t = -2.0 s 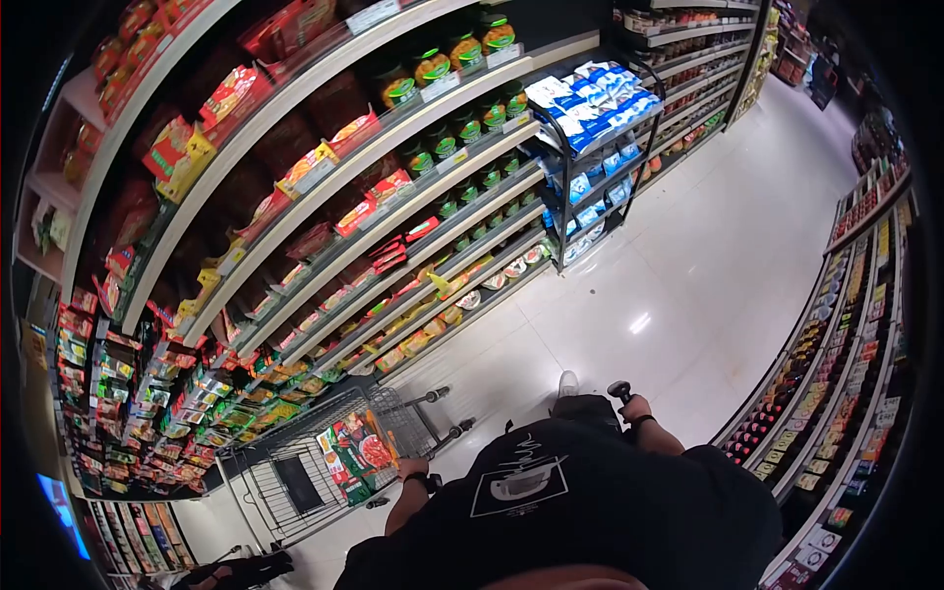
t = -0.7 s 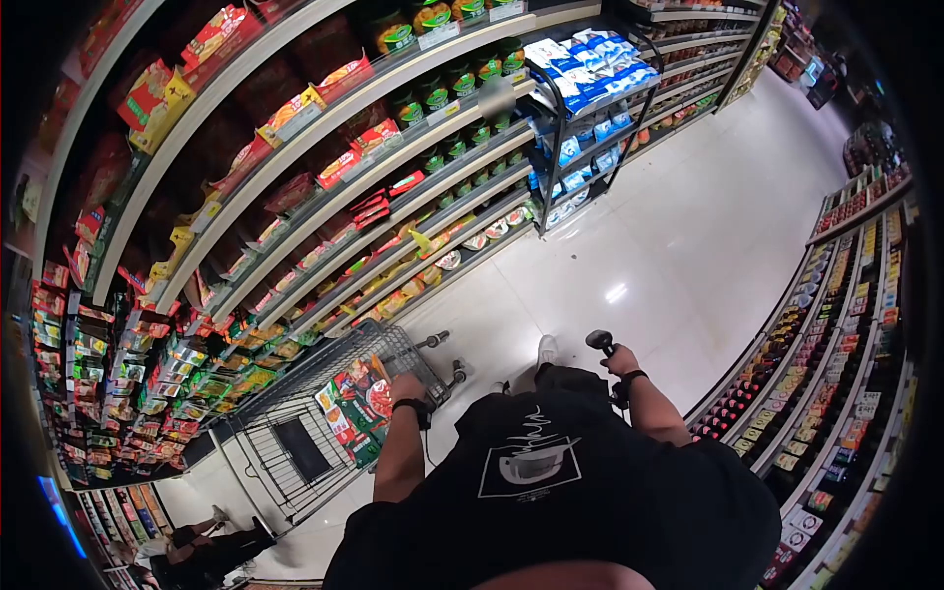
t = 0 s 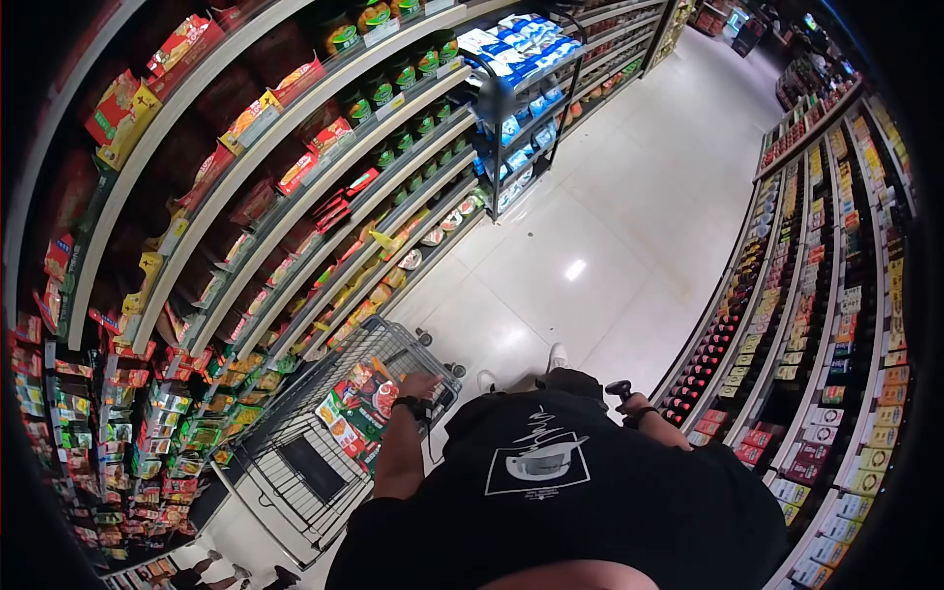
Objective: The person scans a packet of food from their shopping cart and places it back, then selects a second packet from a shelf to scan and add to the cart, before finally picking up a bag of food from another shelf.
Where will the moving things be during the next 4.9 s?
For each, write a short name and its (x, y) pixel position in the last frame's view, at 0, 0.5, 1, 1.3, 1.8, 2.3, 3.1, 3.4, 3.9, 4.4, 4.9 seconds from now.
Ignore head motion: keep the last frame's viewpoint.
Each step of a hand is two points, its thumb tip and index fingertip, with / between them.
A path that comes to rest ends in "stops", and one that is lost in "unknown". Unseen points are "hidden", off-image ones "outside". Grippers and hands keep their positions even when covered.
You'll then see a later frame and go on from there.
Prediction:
metal shopping cart: (336, 438) (361, 419) (388, 395) (387, 400) (402, 380) (431, 350) (505, 299) (509, 297) (587, 219) (595, 199) (596, 194)
black handheld scanner: (621, 391) (635, 348) (659, 385) (676, 375) (678, 338) (716, 252) (716, 197) (716, 187) (725, 195) (720, 184) (710, 170)
left hand: (442, 376)/(434, 388) (453, 386)/(441, 392) (476, 384)/(461, 383) (491, 381)/(475, 382) (509, 330)/(490, 334) (517, 315)/(499, 323) (584, 272)/(561, 283) (581, 266)/(568, 279) (632, 209)/(620, 217) (638, 187)/(633, 204) (649, 188)/(638, 203)
right hand: (616, 409)/(623, 409) (630, 366)/(636, 364) (650, 400)/(655, 402) (669, 389)/(673, 391) (675, 351)/(679, 351) (714, 267)/(719, 269) (717, 208)/(720, 210) (719, 199)/(719, 199) (727, 205)/(727, 205) (724, 195)/(724, 194) (717, 181)/(715, 179)

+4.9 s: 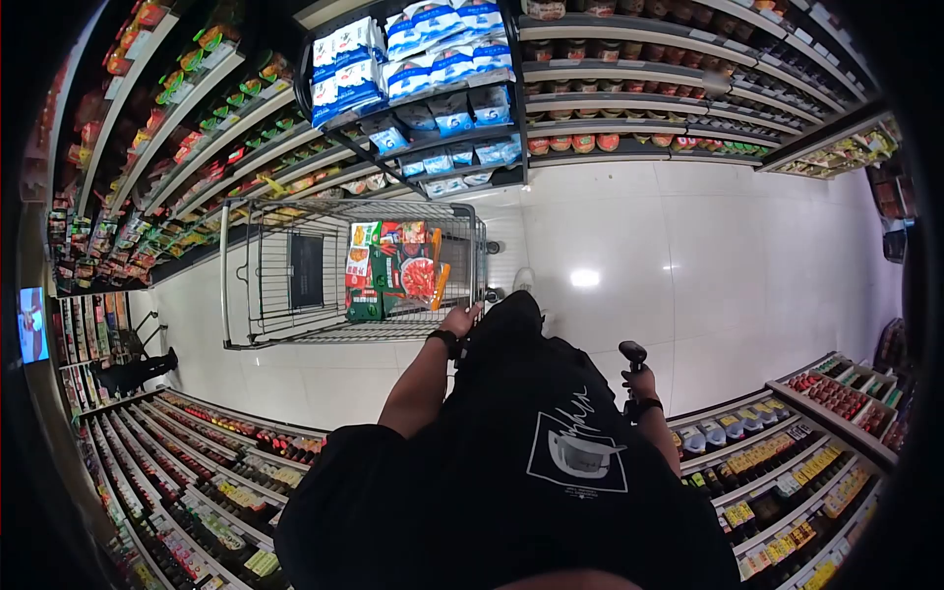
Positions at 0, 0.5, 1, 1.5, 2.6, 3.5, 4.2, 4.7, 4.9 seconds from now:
metal shopping cart: (358, 273) (356, 265) (355, 260) (349, 261) (333, 248) stops
blue and white bag: hidden hidden (478, 16) (478, 16) (478, 16) (478, 16) (474, 17) (467, 18) (434, 24)
black handheld scanner: (634, 354) (620, 356) (632, 328) (640, 272) (674, 160) (670, 192) (666, 218) (671, 209) (670, 189)
left hand: (479, 304)/(468, 306) (464, 315)/(455, 311) (459, 305)/(455, 306) (452, 265)/(448, 263) (448, 32)/(432, 31) (431, 11)/(417, 14) (482, 7)/(465, 16) (466, 9)/(460, 14) (423, 14)/(421, 17)
right hand: (622, 374)/(630, 368) (610, 374)/(618, 369) (626, 351)/(635, 343) (634, 296)/(643, 289) (676, 177)/(678, 174) (663, 210)/(670, 210) (660, 232)/(666, 230) (664, 228)/(670, 225) (664, 208)/(671, 207)

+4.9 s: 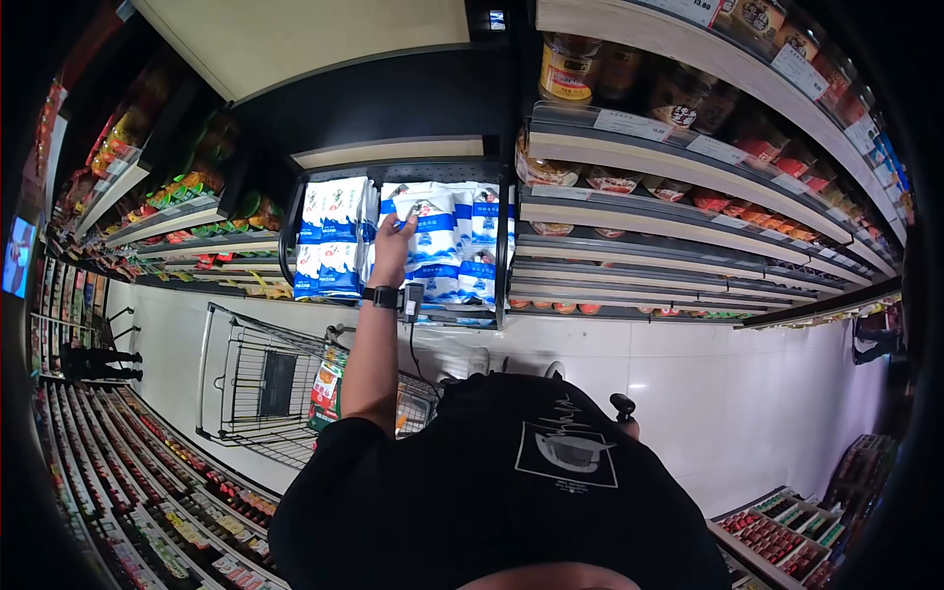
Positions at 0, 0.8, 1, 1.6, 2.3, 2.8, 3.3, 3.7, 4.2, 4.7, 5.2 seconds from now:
metal shopping cart: (295, 386) (295, 386) (295, 386) (295, 386) (295, 386) (295, 386) (295, 386) (295, 386) (334, 424) (331, 423) (345, 424)
blue and white bag: (426, 226) (413, 215) (418, 214) (410, 241) (416, 436) (385, 447) (391, 397) (395, 388) stops
black handheld scanner: (622, 406) (610, 410) (609, 410) (616, 413) (633, 362) (604, 387) (599, 445) (575, 446) (585, 428) (639, 508) (616, 518)
left hand: (415, 218)/(413, 215) (425, 207)/(406, 207) (434, 206)/(407, 200) (421, 235)/(408, 223) (409, 432)/(415, 426) (374, 443)/(378, 441) (371, 402)/(368, 409) (373, 418)/(373, 416) (436, 461)/(417, 452) (433, 466)/(424, 459) (449, 466)/(443, 462)
right hand: (610, 424)/(617, 421) (600, 426)/(606, 427) (599, 426)/(606, 426) (603, 428)/(611, 427) (634, 382)/(637, 374) (607, 408)/(611, 399) (595, 466)/(603, 459) (580, 466)/(585, 454) (590, 447)/(595, 435) (629, 521)/(631, 519) (605, 529)/(607, 528)

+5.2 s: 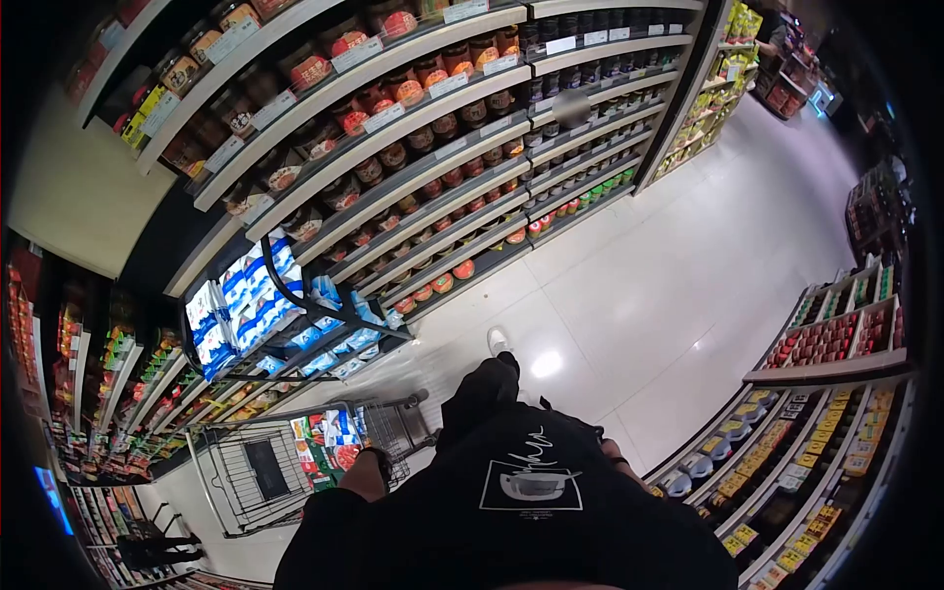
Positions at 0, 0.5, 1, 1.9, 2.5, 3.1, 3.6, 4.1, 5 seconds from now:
metal shopping cart: (288, 463) (308, 453) (328, 439) (379, 380) (417, 352) (444, 345) (476, 340) (488, 333) (544, 295)
black handheld scanner: (597, 434) (636, 370) (603, 267) (633, 198) (650, 181) (662, 195) (675, 202) (691, 209) (740, 198)
left hand: (386, 463)/(384, 463) (402, 441)/(398, 441) (427, 438)/(421, 439) (510, 348)/(476, 367) (554, 305)/(547, 328) (580, 293)/(547, 310) (608, 280)/(573, 288) (622, 297)/(604, 304) (659, 271)/(635, 280)
right hand: (590, 451)/(596, 449) (629, 385)/(633, 385) (609, 285)/(614, 281) (646, 210)/(647, 208) (664, 190)/(665, 189) (676, 204)/(677, 201) (690, 208)/(688, 204) (704, 218)/(705, 214) (749, 205)/(748, 203)

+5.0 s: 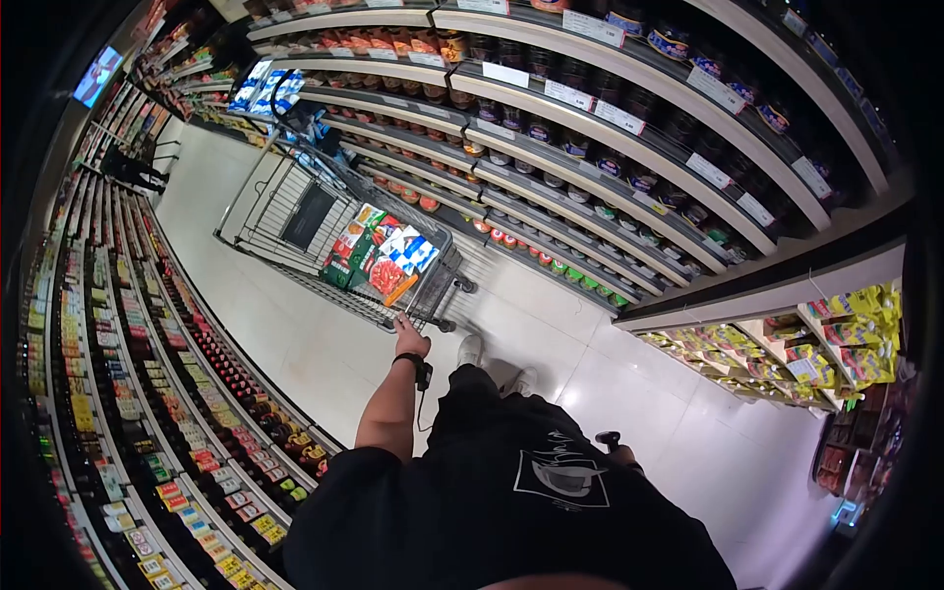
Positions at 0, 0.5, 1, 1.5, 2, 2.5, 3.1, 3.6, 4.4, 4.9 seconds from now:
metal shopping cart: (342, 240) (359, 250) (377, 265) (377, 265) (377, 265) (377, 265) (387, 253) (381, 247) (379, 252) (379, 254)
black handheld scanner: (609, 440) (591, 366) (584, 407) (532, 382) (555, 390) (551, 357) (531, 353) (528, 343) (522, 347) (519, 348)
left hand: (422, 339)/(396, 314) (449, 355)/(431, 326) (403, 409)/(397, 403) (374, 451)/(373, 449) (345, 450)/(346, 448) (297, 385)/(295, 375) (313, 304)/(324, 290) (321, 291)/(322, 285) (315, 288)/(315, 287) (314, 289)/(313, 289)
right hand: (603, 456)/(609, 455) (590, 389)/(597, 387) (578, 424)/(588, 429) (527, 405)/(533, 407) (532, 401)/(537, 405) (529, 359)/(531, 370) (513, 354)/(509, 356) (510, 347)/(507, 353) (501, 347)/(503, 357) (498, 348)/(501, 359)

